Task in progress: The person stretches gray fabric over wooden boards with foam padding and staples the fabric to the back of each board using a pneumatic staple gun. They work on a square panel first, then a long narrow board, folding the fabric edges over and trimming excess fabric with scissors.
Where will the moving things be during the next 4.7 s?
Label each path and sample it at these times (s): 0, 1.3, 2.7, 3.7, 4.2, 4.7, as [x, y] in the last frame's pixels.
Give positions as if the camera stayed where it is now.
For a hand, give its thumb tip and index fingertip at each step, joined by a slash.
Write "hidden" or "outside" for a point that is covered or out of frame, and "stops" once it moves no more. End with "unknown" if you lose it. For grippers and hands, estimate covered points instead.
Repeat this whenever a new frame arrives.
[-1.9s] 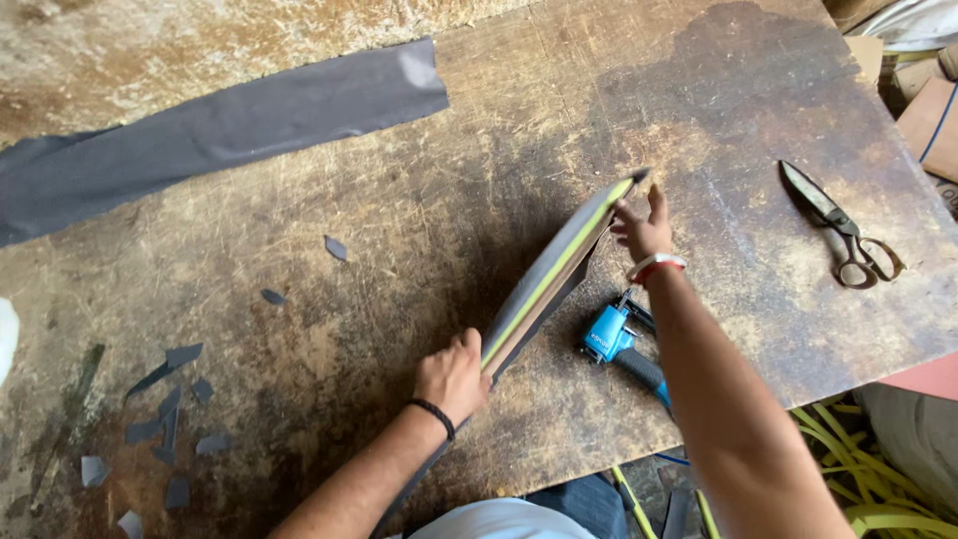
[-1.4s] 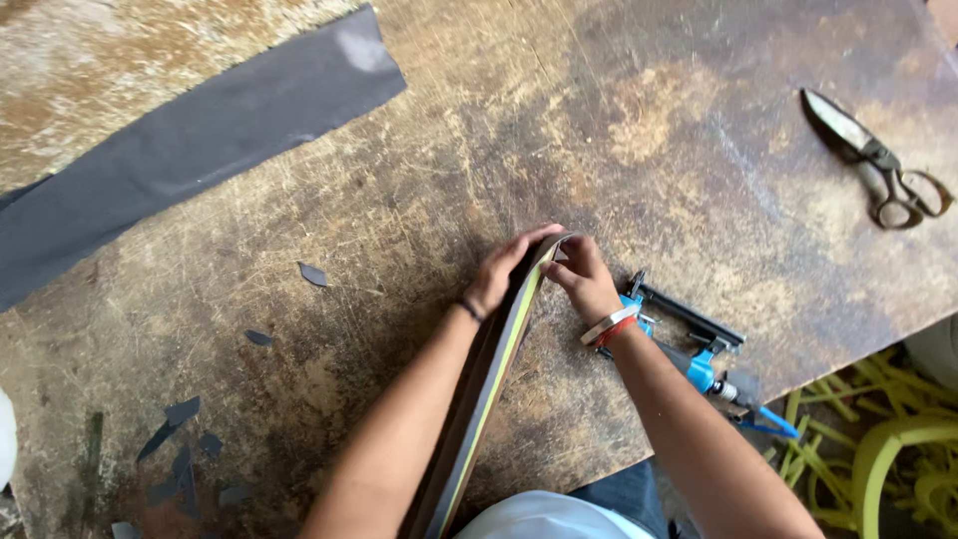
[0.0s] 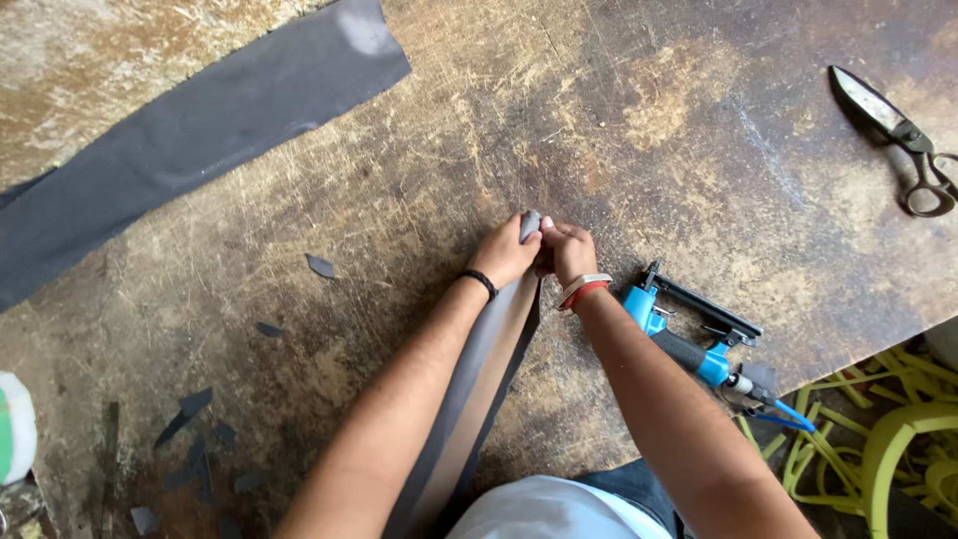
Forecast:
long narrow board with gray fabric: [470, 398] [465, 402] [595, 236] [623, 269] [621, 254] [626, 248]
blue pneumatic staple gun: [686, 329] [601, 250] [670, 316] stops
left hand: [538, 237]/[526, 223] [536, 235]/[516, 209] [402, 400]/[407, 428] [485, 407]/[473, 362] [476, 391]/[473, 369] [473, 375]/[470, 376]
right hand: [546, 221]/[536, 238] [589, 266]/[601, 265] [554, 415]/[549, 392] [478, 388]/[467, 382] [467, 365]/[459, 361] [463, 371]/[456, 374]

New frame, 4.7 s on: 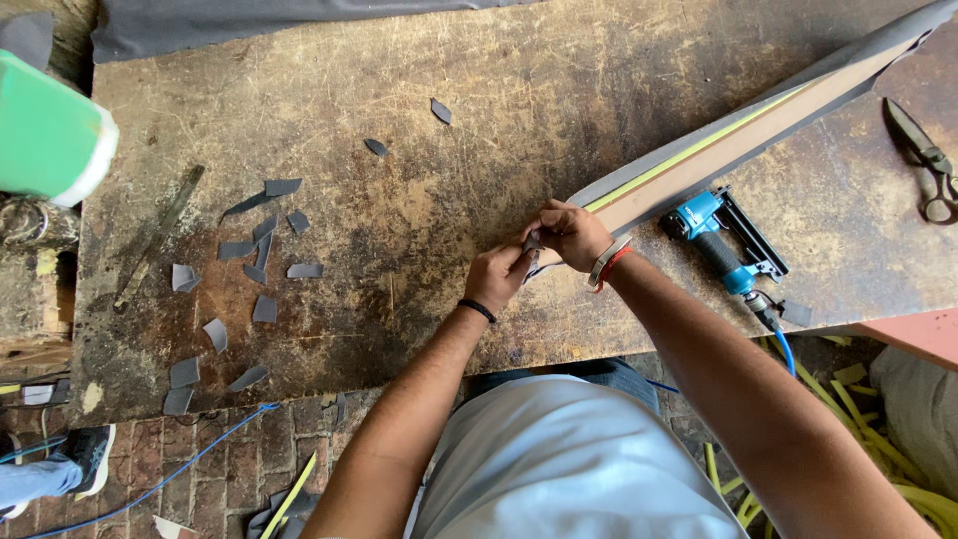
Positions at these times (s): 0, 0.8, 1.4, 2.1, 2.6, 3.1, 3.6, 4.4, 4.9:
long narrow board with gray fabric: [721, 147] [711, 131] [707, 149] [720, 150] [704, 158] [700, 159] [694, 159] [607, 206] [589, 215]
blue pneumatic staple gun: [724, 240] [724, 240] [724, 240] [720, 236] [587, 276] [568, 276] [560, 272] [744, 287] [820, 214]
left hand: [532, 254]/[527, 258] [518, 236]/[520, 228] [535, 251]/[535, 227] [536, 260]/[539, 217] [541, 258]/[539, 219] [532, 266]/[536, 225] [532, 263]/[535, 219] [572, 250]/[561, 236] [677, 226]/[668, 219]
right hand: [534, 236]/[528, 235] [531, 223]/[524, 247] [532, 256]/[525, 268] [681, 259]/[732, 226] [582, 307]/[593, 299] [566, 308]/[578, 307] [554, 303]/[568, 302] [715, 304]/[722, 320] [783, 233]/[792, 243]

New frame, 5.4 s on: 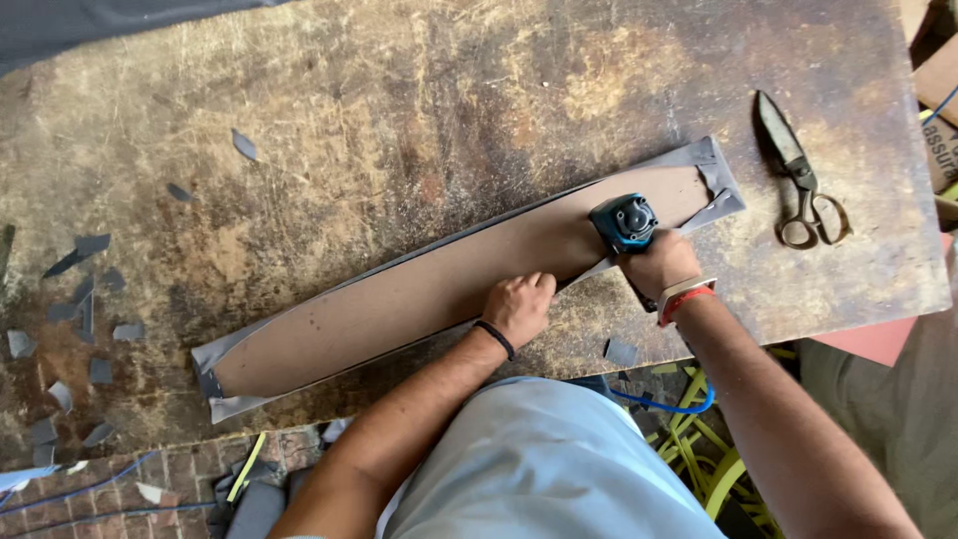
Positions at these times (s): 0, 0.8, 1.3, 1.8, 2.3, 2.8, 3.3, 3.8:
long narrow board with gray fabric: [472, 273] [477, 266] [477, 262] [487, 258] [477, 263] stops
blue pneumatic staple gun: [632, 240] [608, 283] [540, 275] [467, 281] [465, 326] [462, 327] [462, 326] [599, 315]
left hand: [550, 293]/[542, 292] [546, 267]/[529, 251] [408, 346]/[393, 332] [412, 329]/[403, 330] [412, 312]/[396, 309] [413, 312]/[398, 310] [410, 310]/[391, 308] [431, 283]/[418, 259]
right hand: [619, 256]/[638, 253] [614, 312]/[627, 299] [538, 290]/[560, 291] [475, 300]/[501, 286] [485, 345]/[500, 330] [479, 346]/[499, 335] [477, 345]/[490, 327] [596, 336]/[616, 303]

